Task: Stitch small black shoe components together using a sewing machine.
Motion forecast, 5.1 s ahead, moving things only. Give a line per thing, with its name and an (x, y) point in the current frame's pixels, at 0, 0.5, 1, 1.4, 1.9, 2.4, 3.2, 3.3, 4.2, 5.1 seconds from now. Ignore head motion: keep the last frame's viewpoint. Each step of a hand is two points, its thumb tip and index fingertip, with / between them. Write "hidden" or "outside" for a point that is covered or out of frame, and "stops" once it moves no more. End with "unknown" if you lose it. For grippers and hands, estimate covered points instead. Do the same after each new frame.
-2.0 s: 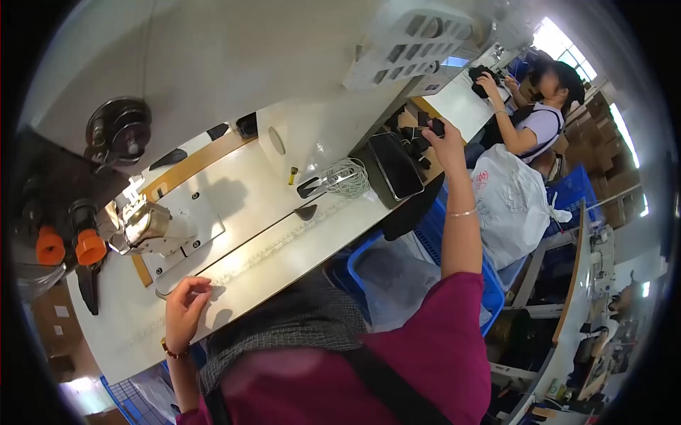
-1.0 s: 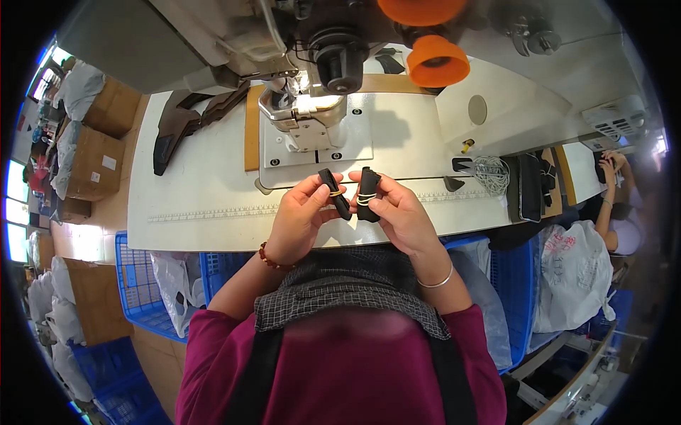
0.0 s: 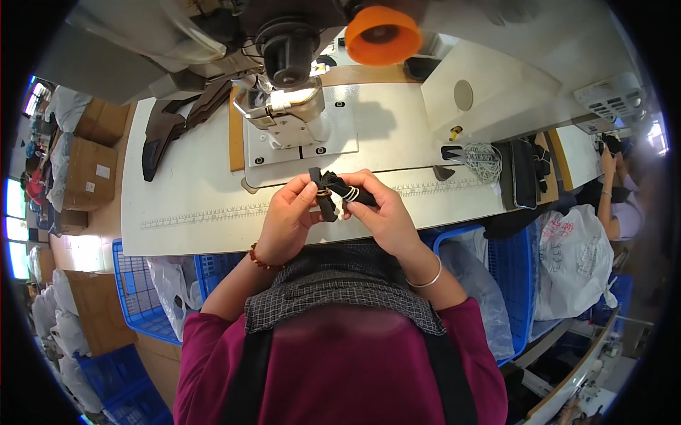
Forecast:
small stack of black shoe pieces: (322, 194) (317, 195) (312, 188) (314, 189) (312, 187) (289, 178) (305, 176) (303, 176) (306, 189) (304, 194)
stack of black shoe pieces: (350, 191) (345, 201) (337, 200) (334, 210) (332, 208) (312, 192) (331, 187) (328, 187) (331, 169) (328, 190)
white rubber band: (351, 193) (344, 202) (337, 201) (335, 211) (335, 216) (324, 207) hidden hidden hidden (358, 175)
yellow rubber band: (322, 192) hidden hidden hidden hidden hidden hidden hidden (308, 190) (309, 200)
left hand: (311, 183)/(327, 180) (323, 197)/(329, 184) (321, 194)/(329, 177) (326, 198)/(334, 189) (324, 193)/(331, 188) (299, 177)/(307, 173) (314, 177)/(327, 170) (312, 176)/(326, 169) (303, 179)/(325, 167) (298, 188)/(316, 179)
right hand: (347, 208)/(334, 183) (347, 209)/(345, 191) (349, 214)/(349, 192) (346, 211)/(348, 206) (345, 227)/(350, 219) (341, 222)/(342, 215) (339, 187)/(335, 162) (337, 189)/(334, 159) (333, 188)/(329, 182) (324, 198)/(323, 191)

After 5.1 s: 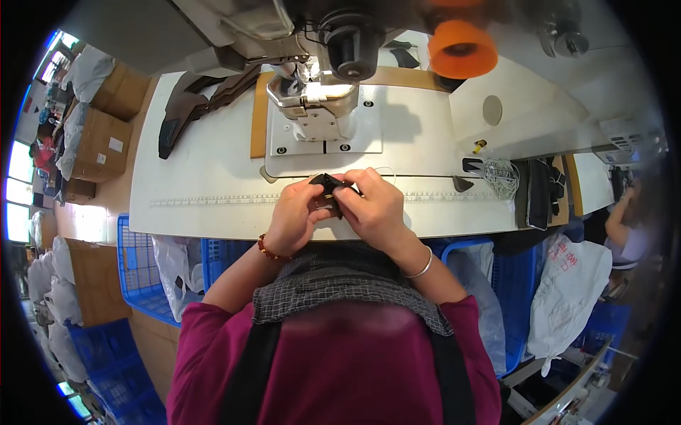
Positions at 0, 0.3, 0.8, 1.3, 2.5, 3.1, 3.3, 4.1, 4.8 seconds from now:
small stack of black shoe pieces: (323, 189) (309, 185) (310, 177) (318, 174) (325, 186) (331, 193) (332, 193) (334, 193) (300, 189)
stack of black shoe pieces: (349, 188) (352, 178) (355, 164) (339, 200) (351, 184) (355, 180) (354, 182) (356, 182) (350, 181)
yellow rubber band: (328, 195) hidden hidden hidden hidden hidden hidden hidden (317, 180)
left hand: (318, 183)/(337, 176) (305, 169)/(318, 166) (305, 162)/(316, 160) (315, 170)/(330, 174) (320, 180)/(333, 183) (319, 182)/(334, 186) (319, 184)/(336, 185) (321, 184)/(340, 187) (293, 181)/(297, 168)
right hand: (343, 196)/(344, 189) (328, 218)/(325, 212) (353, 183)/(356, 176) (348, 207)/(350, 166) (356, 201)/(358, 158) (364, 188)/(360, 171) (364, 190)/(361, 174) (369, 189)/(367, 173) (354, 194)/(363, 157)

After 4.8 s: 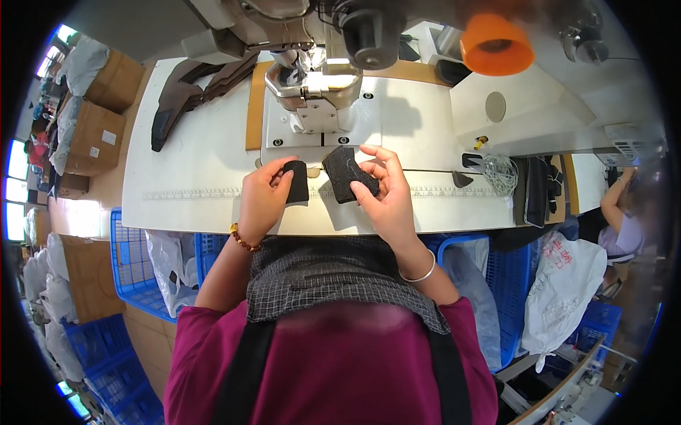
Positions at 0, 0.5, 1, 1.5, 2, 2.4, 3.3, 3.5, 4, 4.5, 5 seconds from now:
small stack of black shoe pieces: (296, 182) (289, 183) (278, 188) (266, 188) (257, 185) (267, 187) stops
stack of black shoe pieces: (348, 174) (336, 180) (316, 186) (301, 184) (306, 175) stops
stack of black fabric pieces: hidden hidden hidden hidden (550, 190) (557, 177) (342, 174) (337, 174) (337, 174) (345, 177) (355, 197)
yellow rubber band: hidden hidden hidden hidden hidden (558, 177) (348, 186) (344, 187) (347, 195) (349, 204) (351, 212)
left hand: (290, 173)/(293, 160) (285, 175)/(289, 158) (272, 182)/(272, 166) (260, 184)/(265, 170) (251, 181)/(255, 164) (264, 177)/(268, 161) (336, 184)/(346, 168) (332, 184)/(343, 169) (332, 187)/(349, 181) (335, 187)/(346, 186) (340, 198)/(350, 183)
right hand: (353, 188)/(362, 150) (341, 185)/(348, 169) (325, 185)/(328, 180) (315, 182)/(323, 173) (543, 189)/(547, 189) (553, 182)/(556, 186) (355, 200)/(365, 197) (351, 200)/(359, 195) (346, 199)/(346, 189) (349, 203)/(347, 191) (357, 194)/(367, 195)

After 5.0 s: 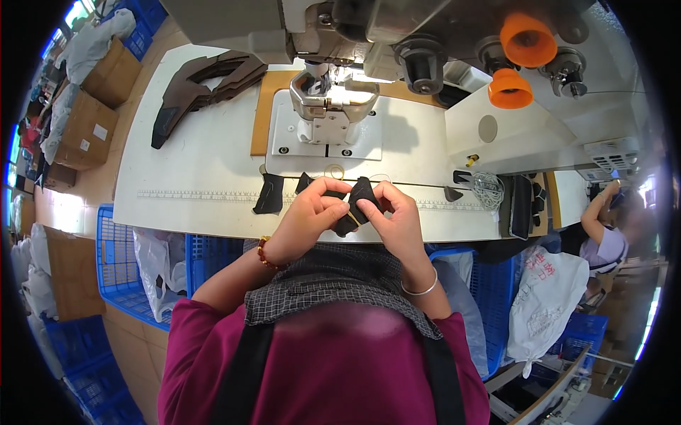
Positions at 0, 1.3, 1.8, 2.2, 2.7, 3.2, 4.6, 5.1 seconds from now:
small stack of black shoe pieces: (269, 193) (269, 193) (287, 193) (337, 184) (358, 185) (357, 187) (251, 194) (248, 194)
stack of black fabric pieces: (356, 206) (324, 190) (321, 205) (366, 190) (373, 188) (373, 192) (276, 209) (277, 207)
yellow rubber band: (352, 220) (222, 176) stops
left hand: (343, 206)/(351, 193) (275, 208)/(257, 198) (294, 198)/(289, 189) (343, 186)/(344, 182) (356, 184)/(360, 181) (353, 188)/(360, 172) (238, 200)/(236, 194) (241, 202)/(237, 203)
right hand: (357, 204)/(367, 205) (328, 180)/(337, 186) (329, 198)/(333, 200) (375, 185)/(379, 194) (378, 185)/(392, 193) (377, 191)/(393, 198) (286, 197)/(286, 188) (288, 194)/(289, 188)

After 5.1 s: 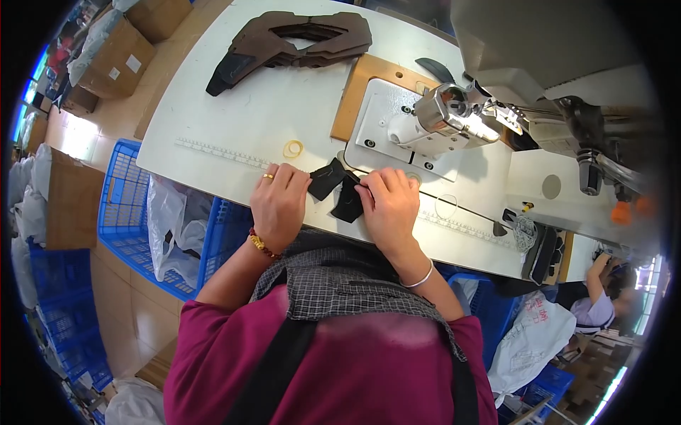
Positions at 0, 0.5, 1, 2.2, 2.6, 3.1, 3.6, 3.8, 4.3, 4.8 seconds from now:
stack of black fabric pieces: (348, 200) (351, 198) (349, 203) (375, 203) (414, 201) (413, 206) (409, 225) (412, 228) (422, 220) (428, 210)
left hand: (306, 182)/(303, 182) (306, 182)/(303, 183) (305, 182)/(305, 180) (366, 192)/(365, 195) (389, 194)/(399, 195) (386, 192)/(404, 197) (403, 205)/(416, 210) (407, 207)/(419, 212) (419, 195)/(427, 198) (421, 190)/(432, 187)
right hand: (361, 188)/(367, 184) (367, 184)/(369, 179) (349, 177)/(348, 161) (429, 188)/(437, 180) (398, 224)/(399, 216) (393, 240)/(398, 230) (416, 229)/(433, 220) (419, 236)/(435, 228) (427, 232)/(440, 222) (431, 216)/(452, 212)

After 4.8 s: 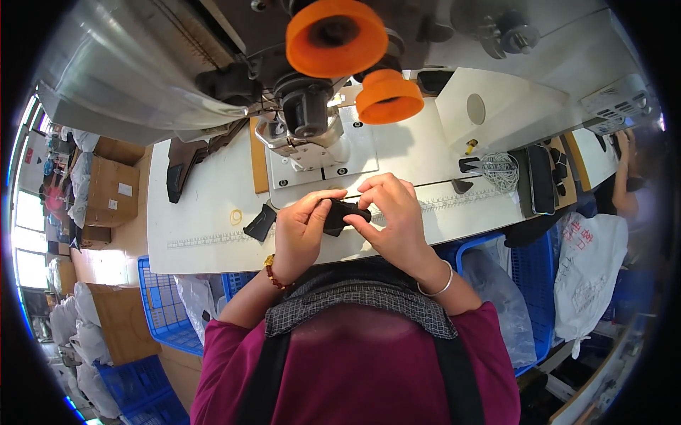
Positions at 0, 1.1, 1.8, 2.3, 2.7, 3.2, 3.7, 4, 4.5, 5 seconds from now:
left hand: (327, 202)/(341, 192) (324, 212)/(336, 201) (329, 217)/(336, 207) stops

